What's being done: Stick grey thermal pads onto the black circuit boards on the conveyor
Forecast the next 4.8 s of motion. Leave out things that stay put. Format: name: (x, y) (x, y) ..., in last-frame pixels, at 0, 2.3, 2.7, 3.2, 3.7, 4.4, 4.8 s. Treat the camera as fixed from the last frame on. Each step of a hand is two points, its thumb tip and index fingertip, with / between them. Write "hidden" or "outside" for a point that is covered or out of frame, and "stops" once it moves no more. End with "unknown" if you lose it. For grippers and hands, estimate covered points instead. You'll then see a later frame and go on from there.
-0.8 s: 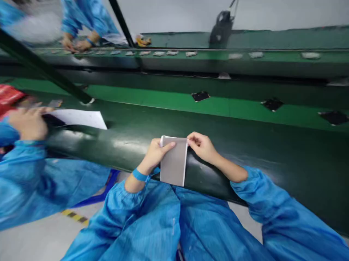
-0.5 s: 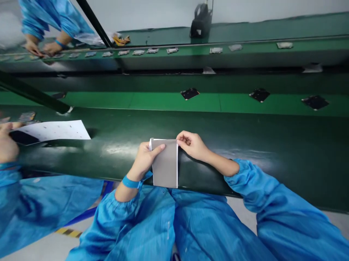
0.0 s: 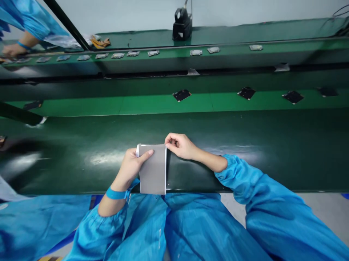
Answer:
grey thermal pad sheet with white backing: (153, 169) (160, 148) (157, 151) (158, 152) (160, 157) (161, 161) (144, 160)
small grey thermal pad: hidden hidden hidden hidden (175, 125) (164, 121) (148, 105)
left hand: (155, 152)/(151, 156) (168, 129)/(160, 133) (165, 135)/(160, 139) (167, 137)/(162, 140) (169, 140)/(165, 144) (171, 144)/(165, 149) (155, 145)/(155, 147)
right hand: (166, 146)/(167, 147) (173, 129)/(176, 128) (176, 133)/(176, 134) (178, 136)/(179, 138) (174, 131)/(176, 127) (166, 132)/(165, 124) (148, 118)/(152, 107)

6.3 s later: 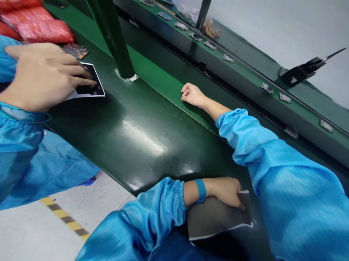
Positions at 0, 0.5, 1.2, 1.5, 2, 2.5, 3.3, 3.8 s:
grey thermal pad sheet with white backing: (220, 215) (220, 216) (224, 209) (226, 211) (241, 214) (265, 212) (251, 193) (259, 205)
black circuit board: hidden hidden (203, 109) (211, 114) stops
small grey thermal pad: hidden hidden hidden hidden (296, 184) (299, 190) (275, 167) (290, 183)
left hand: (245, 215)/(234, 202) (246, 214)/(235, 206) (246, 220)/(240, 206) (247, 220)/(238, 202) (264, 209)/(245, 196) (285, 201)/(270, 194) (252, 174)/(237, 174) (271, 188)/(256, 185)
right hand: (183, 100)/(183, 93) (189, 105)/(187, 97) (205, 112)/(212, 106) (256, 157)/(257, 162) (281, 198)/(289, 183) (284, 202)/(288, 186) (267, 180)/(273, 169) (274, 192)/(281, 183)

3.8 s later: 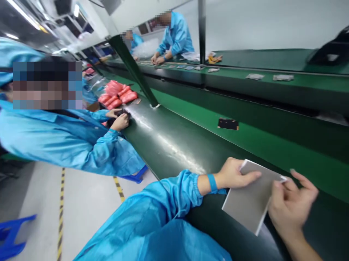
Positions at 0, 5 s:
grey thermal pad sheet with white backing: (253, 196) (259, 203)
small grey thermal pad: (292, 171) (301, 180)
left hand: (264, 176)/(254, 176) (272, 185)/(266, 181)
right hand: (266, 179)/(288, 175) (289, 201)/(298, 190)

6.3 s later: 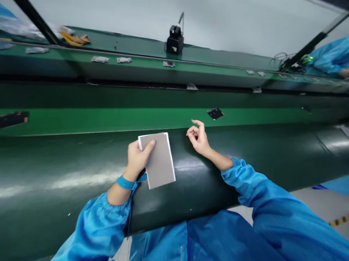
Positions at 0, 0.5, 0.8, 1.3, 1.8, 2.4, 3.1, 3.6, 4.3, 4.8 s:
grey thermal pad sheet with white backing: (158, 159) (142, 177) (127, 185) (136, 182) (134, 188) (138, 186) (146, 184) (133, 189) (169, 169) (166, 168)
black circuit board: (14, 119) (14, 119) (3, 128) (73, 127) (90, 126) hidden hidden (126, 120) (140, 119) (140, 119)
small grey thermal pad: (193, 120) (70, 101) hidden hidden hidden hidden hidden hidden hidden hidden
left hand: (156, 141)/(151, 145) (144, 164)/(152, 162) (133, 180)/(137, 169) (132, 177)/(144, 167) (142, 173)/(152, 169) (145, 172)/(153, 169) (146, 181)/(155, 172) (141, 176)/(149, 164) (165, 145)/(165, 143) (164, 147)/(161, 144)
right hand: (187, 134)/(192, 123) (88, 120)/(70, 105) (35, 138)/(14, 121) (89, 132)/(75, 122) (82, 128)/(82, 128) (94, 130)/(94, 130) (112, 129)/(116, 131) (121, 130)/(129, 124) (168, 148)/(171, 141) (169, 145)/(171, 146)

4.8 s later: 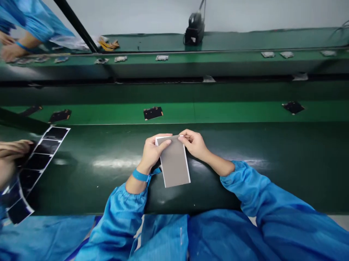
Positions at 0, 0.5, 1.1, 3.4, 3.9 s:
grey thermal pad sheet with white backing: (173, 160) (166, 163) (166, 164) (170, 182) (166, 183)
left hand: (172, 140)/(171, 137) (172, 142)/(172, 141) (174, 143)/(173, 142) (182, 167)/(184, 160) (179, 167)/(180, 161)
right hand: (177, 138)/(180, 139) (179, 142)/(181, 142) (180, 143)/(178, 139) (98, 117)/(95, 113) (108, 120)/(101, 114)

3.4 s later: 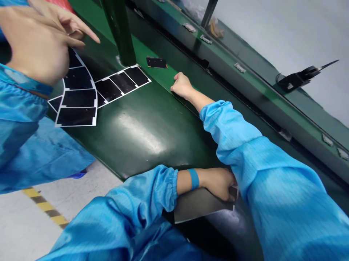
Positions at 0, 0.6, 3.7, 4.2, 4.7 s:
grey thermal pad sheet with white backing: (206, 203) (204, 203) (262, 212) (280, 228) (287, 228)
black circuit board: (143, 60) (143, 60) (143, 60) (199, 99) (318, 181)
left hand: (235, 204)/(238, 197) (234, 203)/(236, 197) (273, 179)/(258, 167) unknown
right hand: (170, 85)/(171, 80) (176, 94)/(177, 85) (273, 211)/(266, 199) (287, 231)/(280, 221) (297, 228)/(283, 210)

